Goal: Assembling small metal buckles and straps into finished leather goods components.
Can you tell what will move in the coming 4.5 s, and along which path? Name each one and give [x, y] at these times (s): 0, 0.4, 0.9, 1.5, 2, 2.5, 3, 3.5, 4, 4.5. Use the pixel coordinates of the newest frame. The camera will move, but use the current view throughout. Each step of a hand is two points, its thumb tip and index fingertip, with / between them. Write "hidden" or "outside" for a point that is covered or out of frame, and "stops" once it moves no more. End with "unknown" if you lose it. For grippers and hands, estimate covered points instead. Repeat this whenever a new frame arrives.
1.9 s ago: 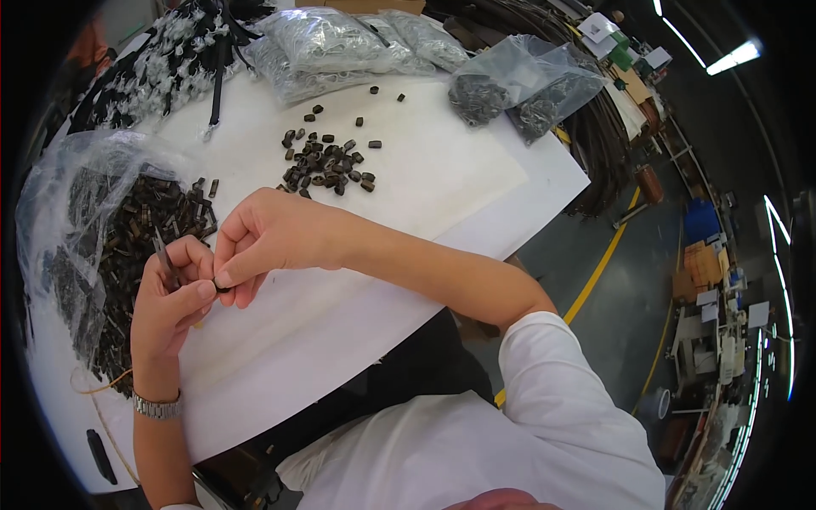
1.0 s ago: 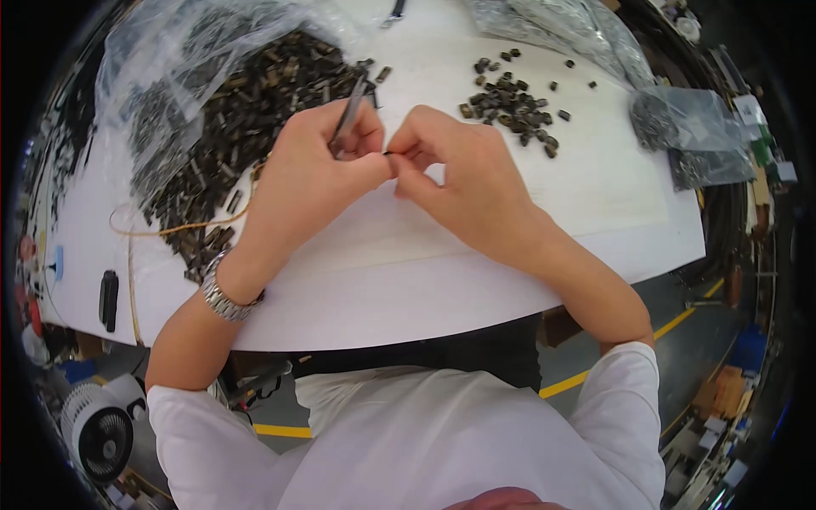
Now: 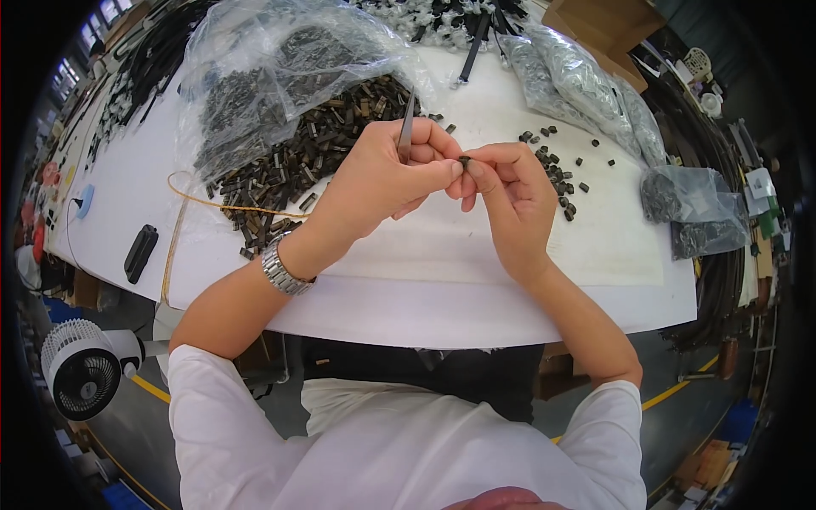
metal tweezers with yellow end: [404, 143] [422, 164] [413, 147] [402, 142] [433, 162] [440, 176] [454, 165] [460, 159] [433, 160] [422, 163]
small dark leather keeper loop: [464, 162] [454, 162] [451, 165] [453, 164] [480, 153] [475, 158] [467, 155] [466, 158] [453, 151] [436, 159]
left hand: [457, 166]/[456, 161] [444, 168]/[443, 156] [436, 166]/[432, 161] [438, 157]/[434, 160] [441, 175]/[450, 163] [444, 189]/[456, 172] [445, 182]/[457, 158] [437, 186]/[455, 159] [423, 168]/[443, 143] [413, 165]/[432, 146]
right hand: [475, 166]/[469, 155] [461, 171]/[458, 161] [458, 172]/[452, 162] [464, 171]/[458, 165] [483, 162]/[486, 159] [475, 171]/[483, 162] [467, 168]/[480, 158] [468, 169]/[478, 165] [452, 165]/[462, 151] [443, 171]/[444, 159]

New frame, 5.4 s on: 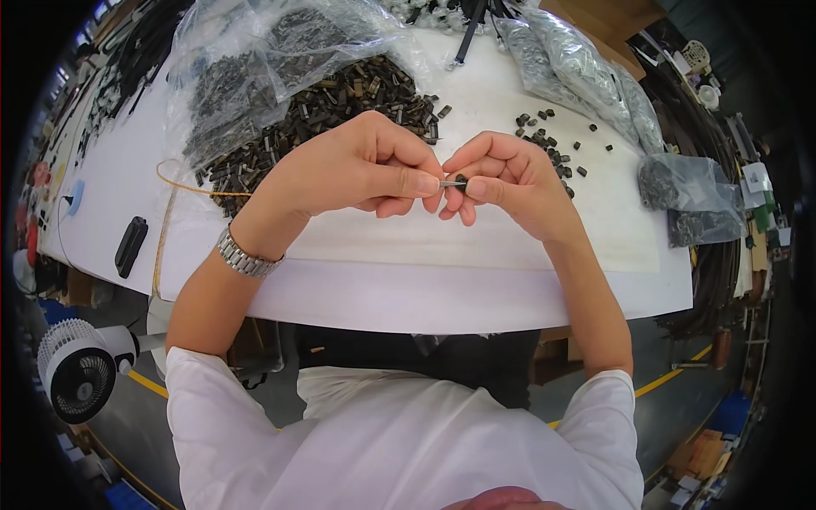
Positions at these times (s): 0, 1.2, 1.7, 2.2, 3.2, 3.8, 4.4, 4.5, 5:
metal tweezers with yellow end: [441, 184] [400, 155] [433, 164] [432, 174] [411, 161] [420, 169] [427, 190] [428, 200] [427, 141]
small dark leather keeper loop: [460, 184] [466, 152] [455, 168] [447, 173] [428, 161] [429, 165] hidden hidden hidden
left hand: [436, 188]/[424, 203] [430, 165]/[423, 166] [430, 172]/[424, 163] [422, 177]/[411, 178] [420, 163]/[410, 186] [422, 167]/[416, 190] [448, 199]/[439, 203] [448, 207]/[440, 208] [423, 123]/[435, 140]
right hand: [470, 185]/[448, 169] [477, 165]/[465, 141] [466, 174]/[456, 158] [451, 186]/[444, 166] [434, 176]/[428, 167] [438, 174]/[443, 178] [530, 230]/[529, 211] [524, 237]/[521, 220] [482, 185]/[476, 166]

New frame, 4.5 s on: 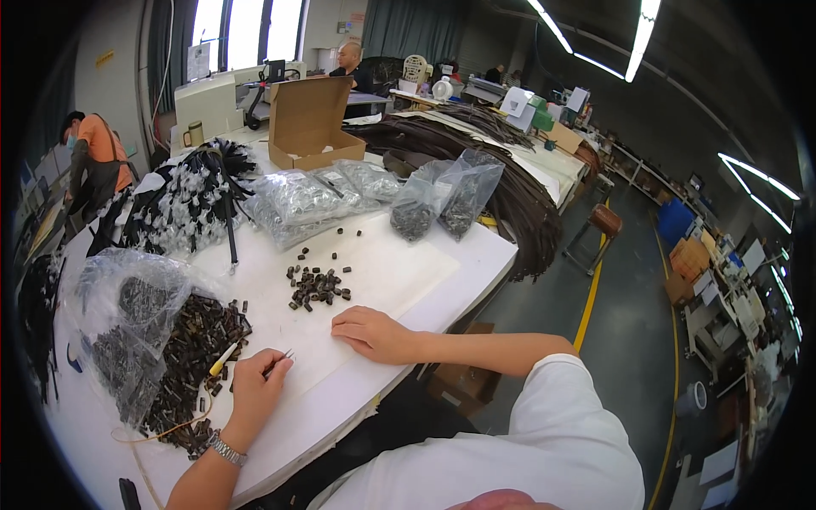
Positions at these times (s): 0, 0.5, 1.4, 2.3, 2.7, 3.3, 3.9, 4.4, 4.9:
metal tweezers with yellow end: [273, 366] [244, 334] hidden hidden hidden hidden hidden hidden hidden
small dark leather keeper loop: hidden hidden hidden [239, 339] [247, 358] [244, 363] [237, 345] [239, 336] [234, 330]
left hand: [286, 361]/[284, 365] [234, 326]/[248, 330] [227, 326]/[239, 335] [235, 340]/[238, 347] [237, 361]/[238, 368] [235, 368]/[235, 370] [234, 349]/[231, 349] [234, 340]/[230, 342] [229, 333]/[223, 338]
right hand: [346, 339]/[335, 332] [295, 333]/[281, 326] [245, 318]/[245, 312] [242, 333]/[246, 334] [255, 362]/[256, 356] [252, 364]/[256, 356] [248, 352]/[248, 347] [244, 343]/[246, 336] [240, 335]/[245, 324]

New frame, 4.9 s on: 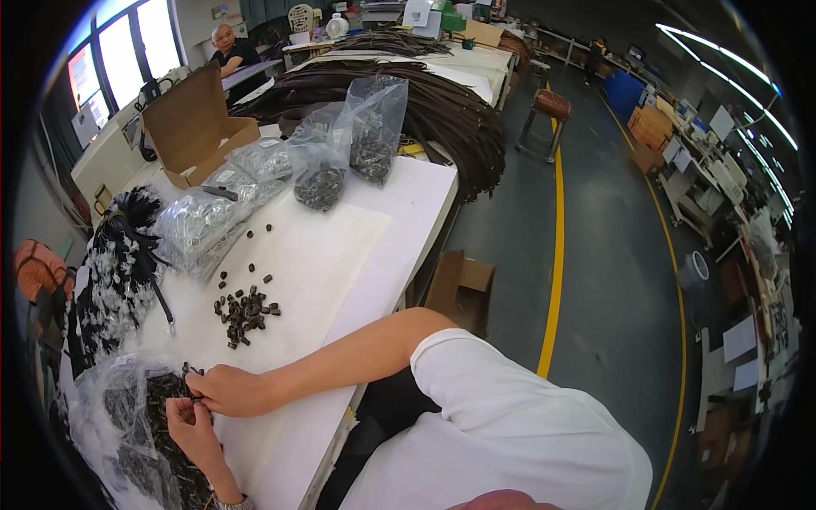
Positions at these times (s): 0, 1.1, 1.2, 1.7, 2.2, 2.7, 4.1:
metal tweezers with yellow end: hidden [210, 416] [206, 418] [188, 417] [212, 415] [197, 417] [195, 430]
small dark leather keeper loop: [196, 399] [217, 405] [211, 404] [204, 399] [219, 399] [209, 397] [202, 399]
left hand: [195, 402]/[193, 411] [211, 408]/[203, 407] [209, 408]/[203, 408] [202, 401]/[200, 401] [218, 404]/[214, 400] [199, 404]/[206, 401] [201, 408]/[201, 400]
right hand: [203, 401]/[201, 389] [216, 385]/[215, 387] [215, 390]/[214, 392] [206, 394]/[205, 397] [214, 390]/[218, 395] [206, 386]/[208, 391] [205, 391]/[198, 391]

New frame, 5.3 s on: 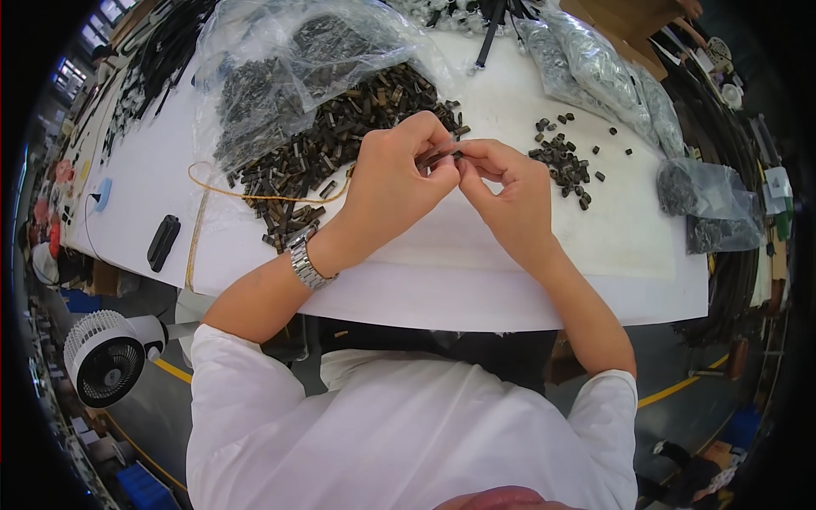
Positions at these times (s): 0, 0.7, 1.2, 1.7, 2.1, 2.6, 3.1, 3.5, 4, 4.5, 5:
metal tweezers with yellow end: [427, 161] [425, 155] [434, 159] [434, 166] [426, 165] [411, 147] [420, 151] [421, 156] [422, 156] [426, 163] [428, 146]
right hand: [465, 163]/[460, 148] [465, 165]/[460, 159] [459, 166]/[462, 149] [463, 169]/[468, 150] [474, 161]/[460, 153] [463, 162]/[450, 156] [467, 159]/[461, 155] [465, 159]/[464, 155] [465, 161]/[461, 158] [467, 166]/[458, 162] [473, 168]/[458, 169]

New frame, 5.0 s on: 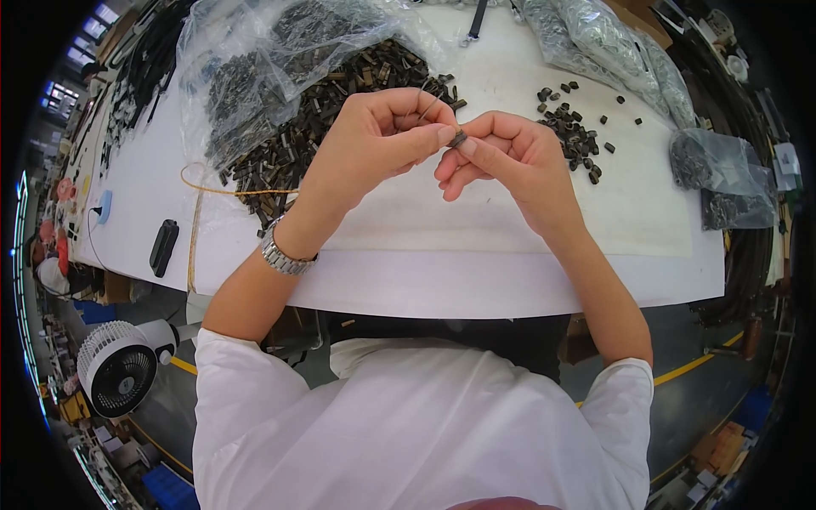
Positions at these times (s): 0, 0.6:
metal tweezers with yellow end: [417, 121] [400, 125]
small dark leather keeper loop: [458, 138] [443, 127]

